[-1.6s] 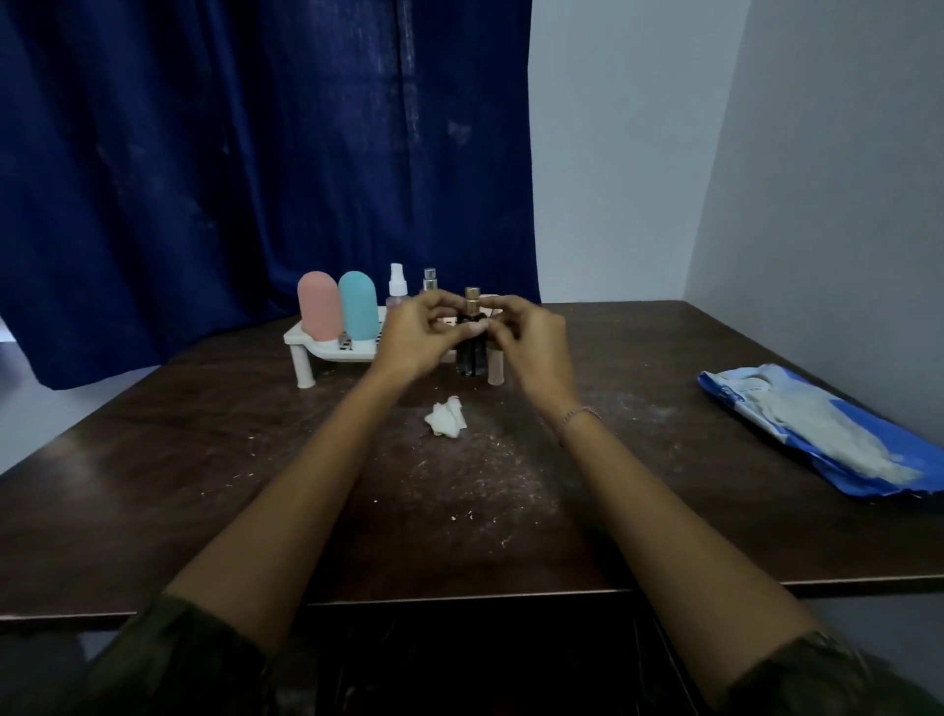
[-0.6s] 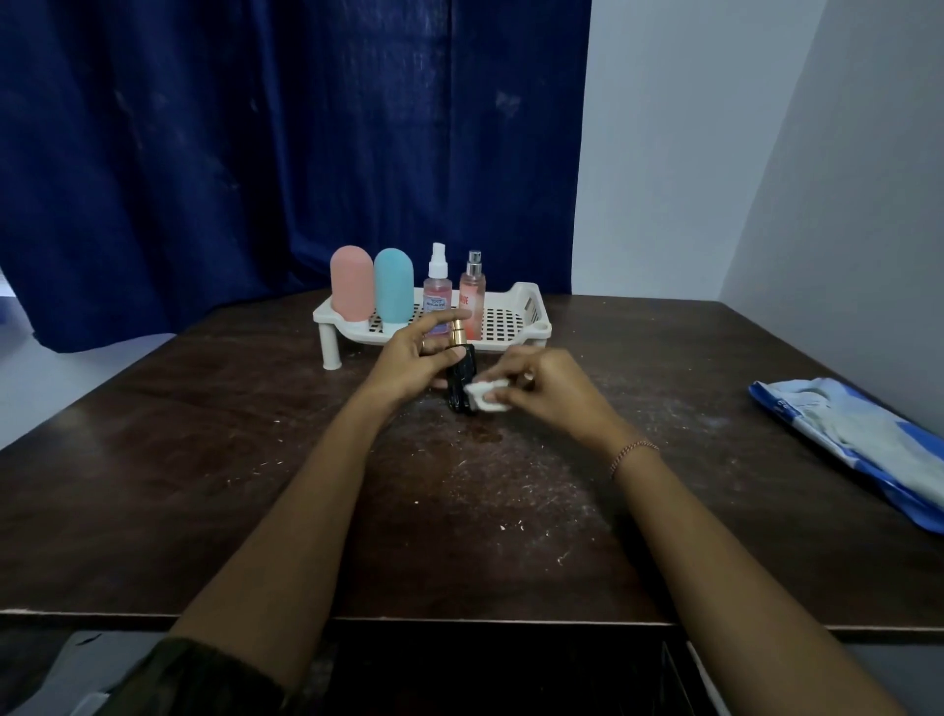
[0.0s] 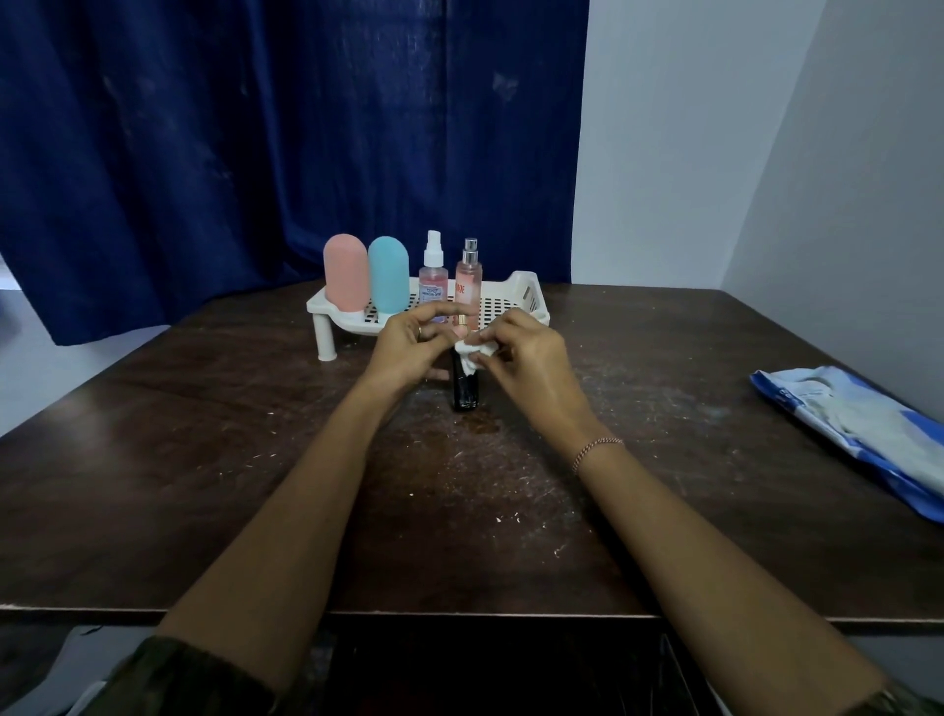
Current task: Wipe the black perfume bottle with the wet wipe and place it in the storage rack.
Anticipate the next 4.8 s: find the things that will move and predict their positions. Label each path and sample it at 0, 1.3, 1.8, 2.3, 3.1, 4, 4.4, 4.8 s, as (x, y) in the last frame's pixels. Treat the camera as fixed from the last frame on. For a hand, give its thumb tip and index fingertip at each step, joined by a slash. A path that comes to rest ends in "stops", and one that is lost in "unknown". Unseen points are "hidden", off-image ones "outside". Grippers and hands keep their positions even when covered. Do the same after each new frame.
white wet wipe: (472, 353) (469, 393) (473, 358) (472, 361) (466, 368) (459, 406) (470, 351) (467, 359)
left hand: (465, 330)/(473, 309) (456, 329)/(475, 313) (470, 330)/(489, 315) (473, 331)/(486, 319) (463, 331)/(486, 319) (459, 328)/(487, 319) stops
right hand: (474, 361)/(474, 344) (477, 397)/(470, 381) (477, 369)/(475, 351) (481, 360)/(481, 342) (473, 374)/(474, 356) (474, 397)/(463, 378) (481, 353)/(478, 333) (465, 361)/(475, 341)

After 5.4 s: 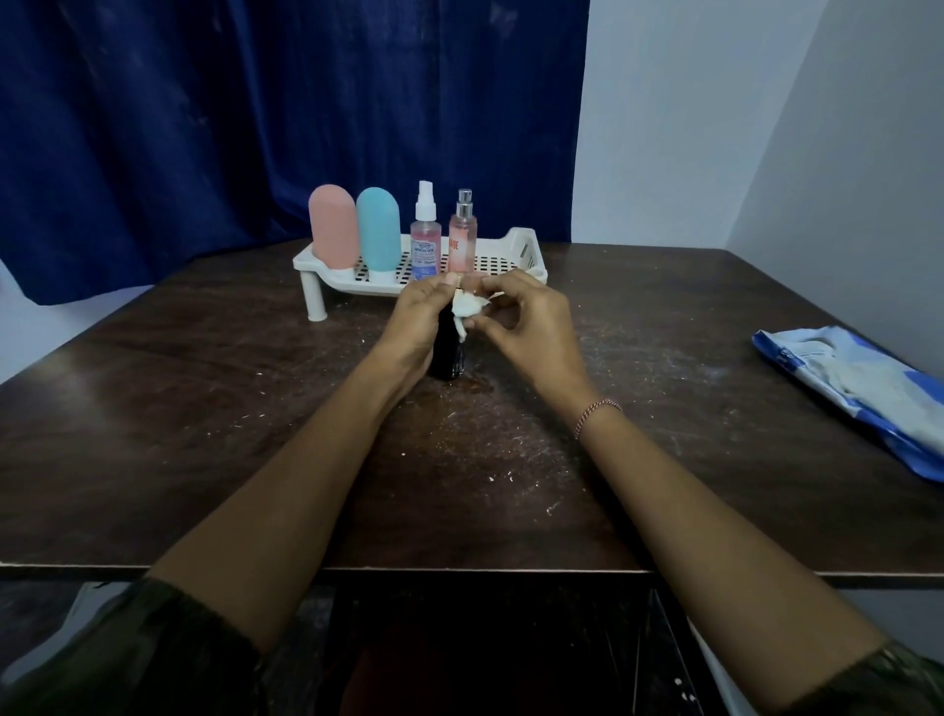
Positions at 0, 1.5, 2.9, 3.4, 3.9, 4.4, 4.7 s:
black perfume bottle with gold sprayer: (445, 340) (418, 308) (399, 305) (425, 327) (380, 304) (401, 292) (427, 296)
white wet wipe: (466, 309) (438, 342) (426, 323) (439, 299) (404, 334) (424, 317) (432, 323)
left hand: (455, 277)/(484, 282) (400, 248)/(438, 272) (391, 249)/(411, 265) (425, 261)/(438, 269) (356, 274)/(370, 269) (377, 260)/(431, 262) (415, 253)/(462, 286)
right hand: (467, 322)/(471, 289) (447, 345)/(437, 323) (435, 333)/(430, 304) (446, 311)/(447, 288) (404, 346)/(405, 320) (437, 319)/(429, 294) (432, 327)/(441, 301)

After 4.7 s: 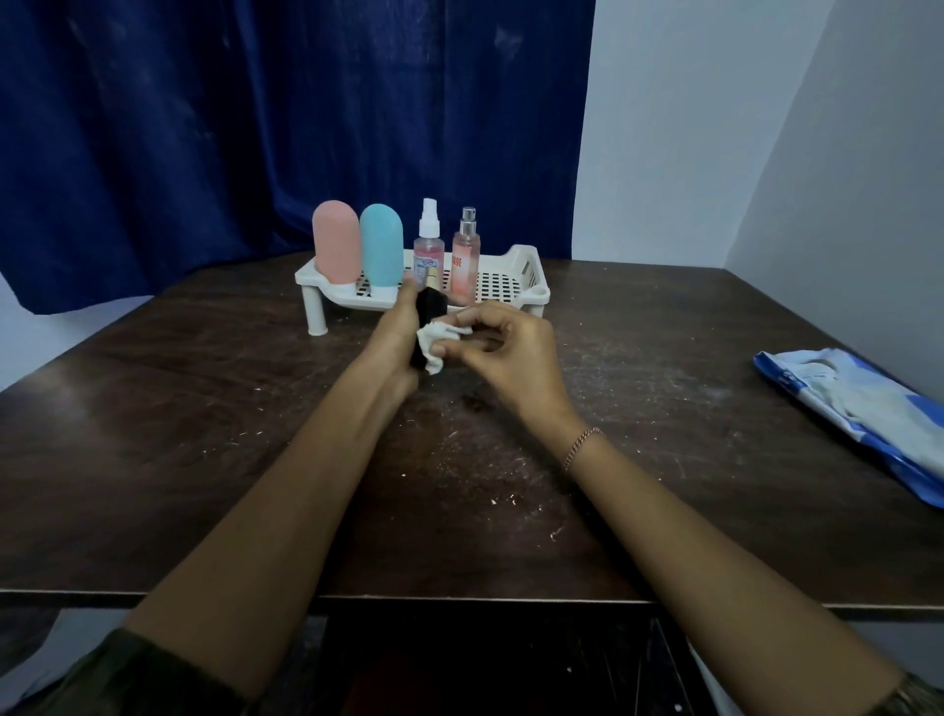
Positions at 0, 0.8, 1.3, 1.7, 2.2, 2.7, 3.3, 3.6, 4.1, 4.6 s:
black perfume bottle with gold sprayer: (429, 313) (452, 348) (463, 346) (468, 356) (454, 325) (429, 308) (437, 305) (448, 339) (426, 328) (412, 308)
white wet wipe: (435, 341) (466, 329) (471, 324) (484, 327) (489, 307) (440, 336) (436, 335) (467, 305) (443, 303) (416, 341)
left hand: (418, 271)/(465, 304) (446, 289)/(453, 326) (461, 284)/(455, 295) (471, 284)/(462, 291) (434, 255)/(450, 289) (402, 270)/(437, 298) (417, 270)/(457, 297) (464, 282)/(488, 309) (438, 274)/(461, 289) (406, 282)/(421, 295)
right hand: (435, 345)/(445, 319) (485, 331)/(466, 303) (482, 325)/(468, 310) (491, 320)/(478, 323) (494, 308)/(474, 298) (429, 353)/(450, 330) (426, 346)/(445, 329) (461, 316)/(476, 306) (452, 324)/(456, 295) (430, 351)/(434, 322)

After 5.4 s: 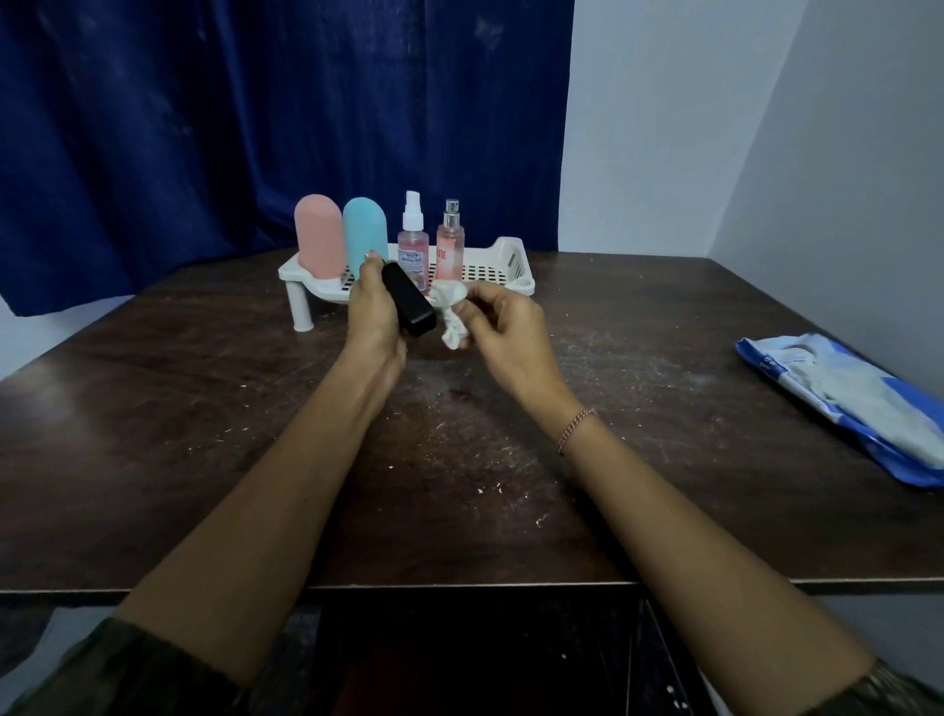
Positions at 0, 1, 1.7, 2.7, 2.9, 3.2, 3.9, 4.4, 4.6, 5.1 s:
black perfume bottle with gold sprayer: (406, 297) (443, 290) (476, 277) (484, 274) (486, 274) (485, 275) (478, 256) (489, 259) stops
white wet wipe: (450, 310) (470, 412) stops
left hand: (376, 254)/(404, 265) (435, 241)/(446, 248) (457, 274)/(455, 240) (473, 279)/(460, 243) (475, 282)/(462, 239) (475, 295)/(465, 248) (462, 273)/(456, 236) (478, 286)/(473, 254) (480, 284)/(473, 251) (487, 275)/(468, 236)
right hand: (458, 304)/(450, 292) (445, 313)/(466, 277) (468, 291)/(491, 259) (493, 279)/(489, 265) (492, 280)/(490, 264) (490, 288)/(496, 260) (483, 260)/(494, 227) (489, 260)/(502, 235) (493, 263)/(505, 238) (499, 267)/(506, 239)

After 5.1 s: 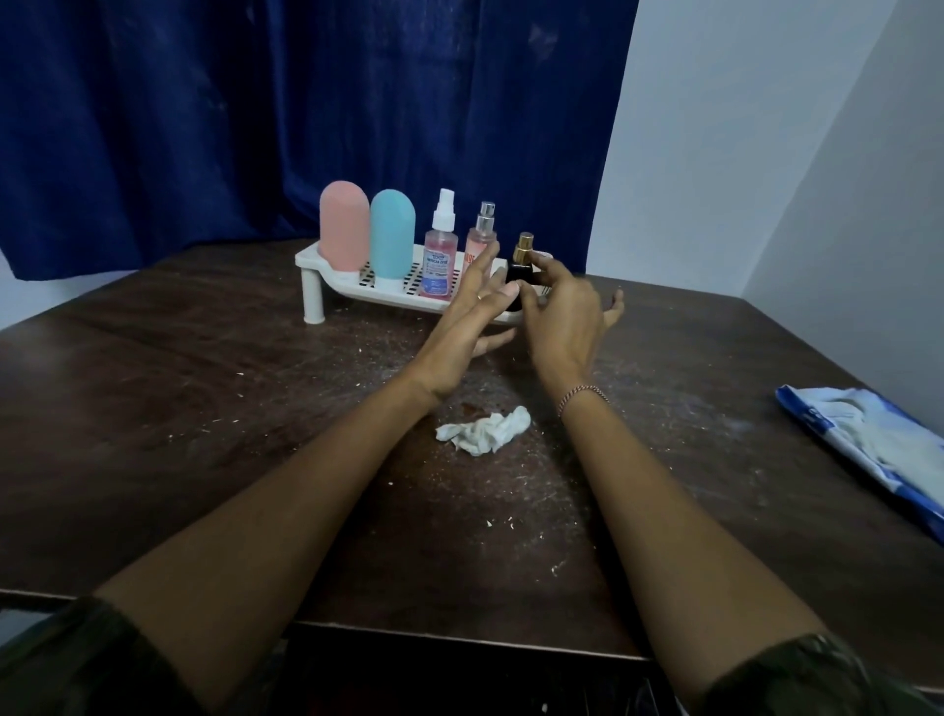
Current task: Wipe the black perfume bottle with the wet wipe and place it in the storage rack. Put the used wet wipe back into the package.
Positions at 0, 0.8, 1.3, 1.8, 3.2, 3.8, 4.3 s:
white wet wipe: (485, 431) (485, 431) (485, 431) (485, 431) (528, 347) (537, 330) (559, 341)
left hand: (519, 283)/(502, 241) (518, 282)/(507, 246) (516, 286)/(499, 244) (482, 312)/(497, 296) (516, 334)/(514, 314) (501, 328)/(491, 331) (505, 312)/(510, 328)
right hand: (529, 279)/(540, 250) (529, 281)/(550, 250) (542, 264)/(565, 215) (483, 413)/(483, 393) (519, 348)/(543, 306) (579, 316)/(584, 300) (588, 304)/(606, 282)

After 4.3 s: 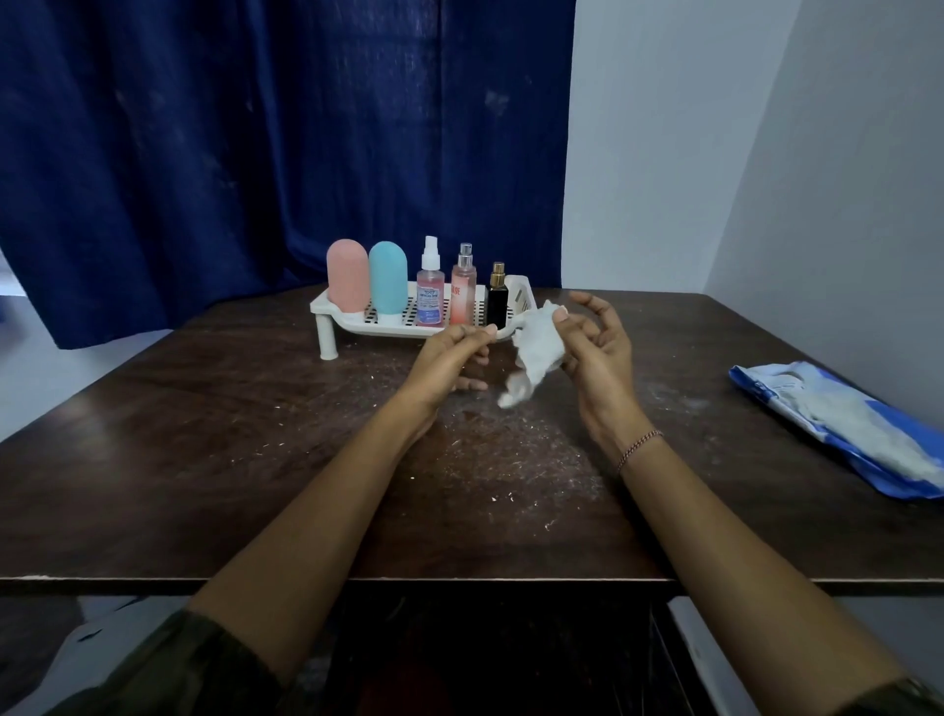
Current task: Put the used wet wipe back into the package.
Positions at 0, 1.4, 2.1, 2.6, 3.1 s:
white wet wipe: (535, 350) (506, 351) (507, 373) (627, 378) (779, 396)
left hand: (490, 332)/(495, 344) (495, 345)/(488, 319) (494, 360)/(497, 329) (604, 349)/(598, 345) (765, 393)/(758, 393)
right hand: (555, 317)/(567, 299) (529, 346)/(544, 292) (528, 366)/(525, 327) (656, 359)/(651, 326) (806, 395)/(802, 372)

